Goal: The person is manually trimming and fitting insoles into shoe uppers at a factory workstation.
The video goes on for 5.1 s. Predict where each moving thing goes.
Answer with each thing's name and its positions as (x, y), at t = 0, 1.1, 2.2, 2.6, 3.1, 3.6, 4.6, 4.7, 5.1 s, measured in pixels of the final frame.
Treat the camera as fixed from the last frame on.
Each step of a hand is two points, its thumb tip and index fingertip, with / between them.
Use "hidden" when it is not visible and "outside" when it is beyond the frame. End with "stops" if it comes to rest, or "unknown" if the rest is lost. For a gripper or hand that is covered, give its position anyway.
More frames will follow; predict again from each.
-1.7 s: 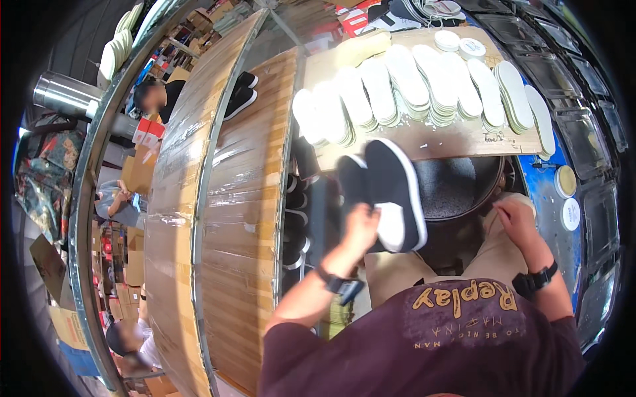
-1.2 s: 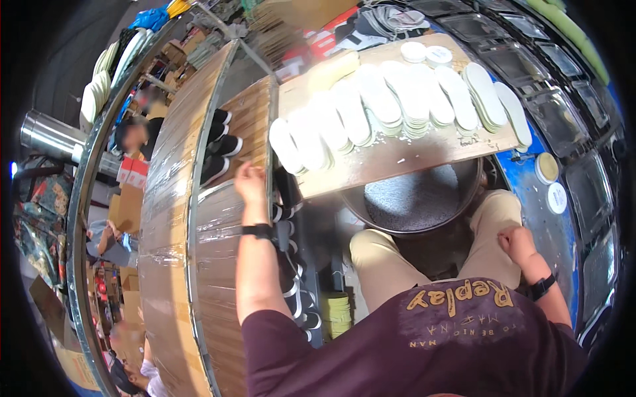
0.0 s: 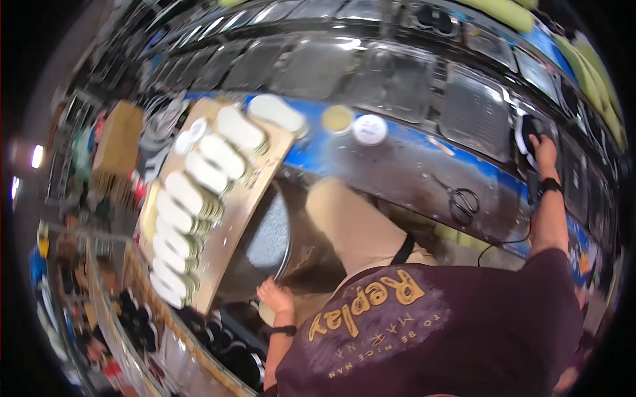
black slip-on shoe: (527, 139) (244, 269) (252, 296) (263, 306) (259, 305) (250, 260) (250, 277) stops
black slip-on shoe: (543, 137) (262, 249) (246, 277) (246, 283) (258, 278) (262, 242) (246, 239) stops
black scissors: (457, 199) hidden (295, 237) (258, 262) (313, 212) (456, 197) hidden hidden hidden
round yellowish sponge: (337, 119) (337, 119) (337, 119) (337, 119) (337, 119) (337, 119) (339, 116) (341, 115) (241, 206)
left hand: (283, 289)/(272, 278) (271, 259)/(271, 266) (246, 291)/(258, 279) (258, 300)/(268, 295) (258, 291)/(265, 285) (265, 256)/(263, 261) (243, 282)/(256, 279) stops
right hand: (528, 136)/(536, 138) (375, 185)/(375, 182) (313, 244)/(308, 221) (270, 275)/(275, 254) (324, 220)/(334, 206) (457, 187)/(459, 180) (346, 120)/(347, 120) (346, 118)/(348, 118) (263, 197)/(253, 197)

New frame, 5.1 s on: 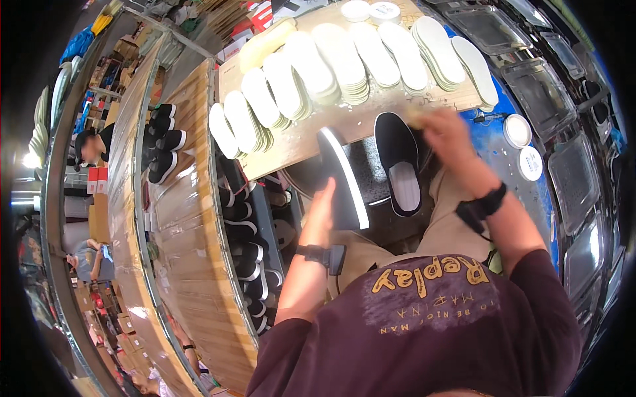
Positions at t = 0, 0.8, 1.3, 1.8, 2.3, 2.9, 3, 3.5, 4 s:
black slip-on shoe: (342, 181) (346, 178) (347, 179) (350, 177) (363, 169) stops
round yellowish sponge: (415, 118) (336, 131) (331, 123) (440, 132) (518, 125) (521, 131) stops
white and green insole: hidden hidden hidden hidden hidden (312, 53) (306, 55) (280, 85) (371, 211)
white and green insole: hidden hidden hidden hidden hidden (345, 50) (339, 51) (381, 46) (414, 194)
left hand: (334, 177)/(349, 183) (339, 175)/(350, 181) (340, 174)/(350, 180) (344, 174)/(357, 182) (358, 179)/(359, 170) (331, 94)/(324, 81) (328, 90)/(319, 81) (251, 138)/(251, 128) (359, 240)/(356, 238)
right hand: (433, 127)/(426, 119) (345, 142)/(343, 141) (338, 133)/(337, 134) (452, 129)/(451, 125) (517, 129)/(516, 129) (353, 82)/(353, 75) (351, 85)/(352, 79) (426, 72)/(418, 61) (447, 209)/(441, 201)

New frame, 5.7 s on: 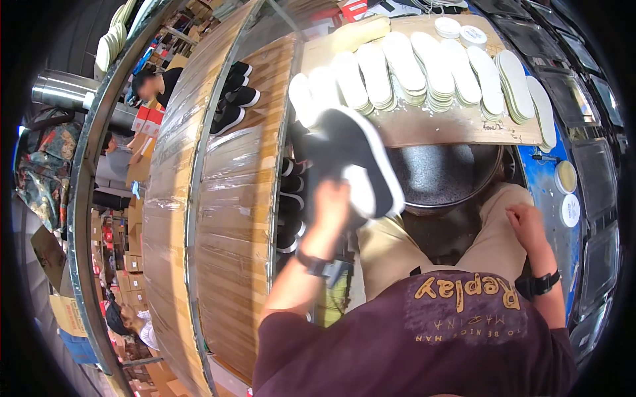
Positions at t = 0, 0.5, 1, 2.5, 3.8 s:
black slip-on shoe: (328, 169) (220, 165) stops
black slip-on shoe: (365, 162) (233, 136) stops
left hand: (344, 182)/(342, 188) (282, 148)/(280, 144) (414, 210)/(421, 197) (412, 207)/(416, 195) (407, 203)/(400, 183)
right hand: (510, 214)/(510, 210) (511, 232)/(511, 229) (577, 282)/(578, 279) (555, 346)/(559, 350) unknown

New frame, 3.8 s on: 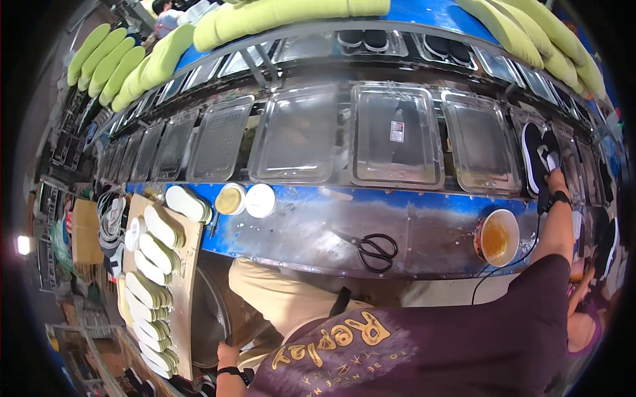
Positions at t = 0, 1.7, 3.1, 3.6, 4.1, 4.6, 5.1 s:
black slip-on shoe pair: (541, 157) (210, 328) (222, 368) (206, 326) (211, 321) stops
black scissors: (368, 248) (342, 234) (195, 343) (299, 244) (328, 255) hidden hidden
white and green insole: hidden hidden hidden hidden (143, 242) (156, 222) (109, 285)
white and green insole: hidden hidden hidden hidden (158, 226) (168, 208) (147, 216)
left hand: (240, 345)/(226, 342) (214, 330)/(220, 337) (211, 367)/(221, 361) (209, 336)/(210, 335) (171, 290)/(170, 289) (187, 236)/(178, 227) (122, 312)/(122, 307)
right hand: (549, 175)/(555, 174) (333, 225)/(336, 217) (212, 342)/(212, 325) (323, 242)/(322, 230) (265, 223)/(266, 218) (217, 205)/(214, 204) (189, 197)/(188, 194)

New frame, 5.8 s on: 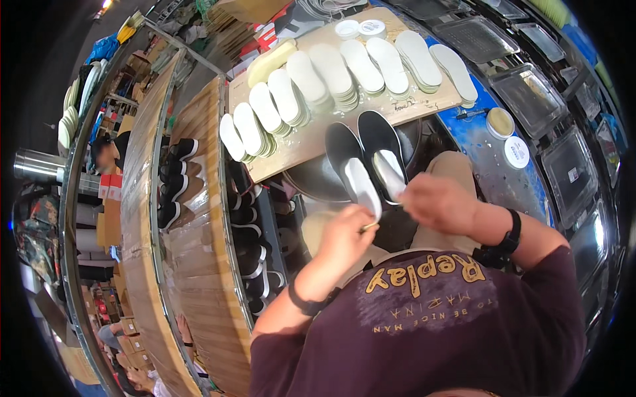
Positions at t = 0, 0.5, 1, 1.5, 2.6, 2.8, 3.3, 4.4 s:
black slip-on shoe pair: (366, 161) (366, 154) (367, 159) (341, 184) (190, 105) (188, 111) stops
white and green insole: (364, 189) (353, 167) (351, 170) hidden hidden hidden hidden hidden
white and green insole: (391, 175) (384, 160) (381, 164) hidden hidden hidden hidden hidden
left hand: (369, 222)/(367, 218) (362, 192)/(362, 193) (373, 190)/(368, 178) (358, 234)/(339, 227) (209, 111)/(198, 117) (232, 120)/(227, 119) (352, 211)/(353, 194) (335, 194)/(329, 183)
right hand: (419, 206)/(410, 196) (393, 190)/(395, 187) (398, 184)/(403, 182) (437, 175)/(433, 171) (474, 207)/(473, 205) (462, 203)/(463, 202) (474, 185)/(473, 186) (562, 367)/(561, 368)

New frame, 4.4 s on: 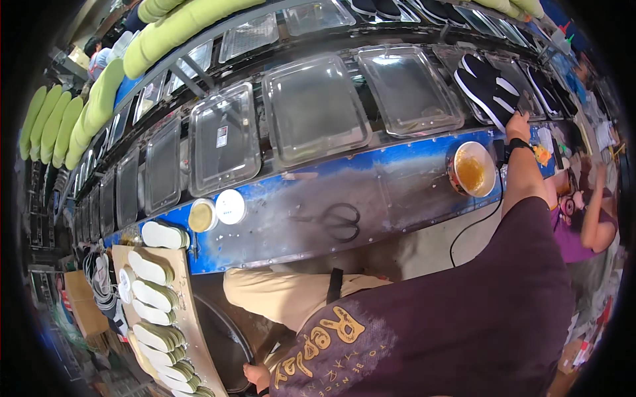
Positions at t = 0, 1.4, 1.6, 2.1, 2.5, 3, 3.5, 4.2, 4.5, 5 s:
black slip-on shoe pair: (487, 91) (217, 236) (210, 349) (211, 376) (225, 352) (229, 346) (230, 386) (251, 395) (254, 388) (226, 353)
black scissors: (332, 220) (332, 220) (332, 220) (332, 220) (338, 211) (345, 201) (283, 231) (222, 368) (223, 353) (348, 204)
left hand: (258, 364)/(248, 364) (259, 354)/(252, 352) (265, 359)/(252, 355) (251, 385)/(235, 379) (260, 353)/(256, 347) (227, 346)/(235, 351) (235, 390)/(233, 384) (244, 396)/(248, 387) (245, 391)/(249, 383) (233, 358)/(233, 359)
right hand: (519, 113)/(520, 111) (263, 243)/(259, 225) (237, 342)/(228, 332) (247, 359)/(226, 361) (254, 286)/(248, 284) (362, 197)/(347, 174) (307, 233)/(294, 222) (235, 373)/(228, 356) (236, 356)/(232, 338) (359, 201)/(349, 190)

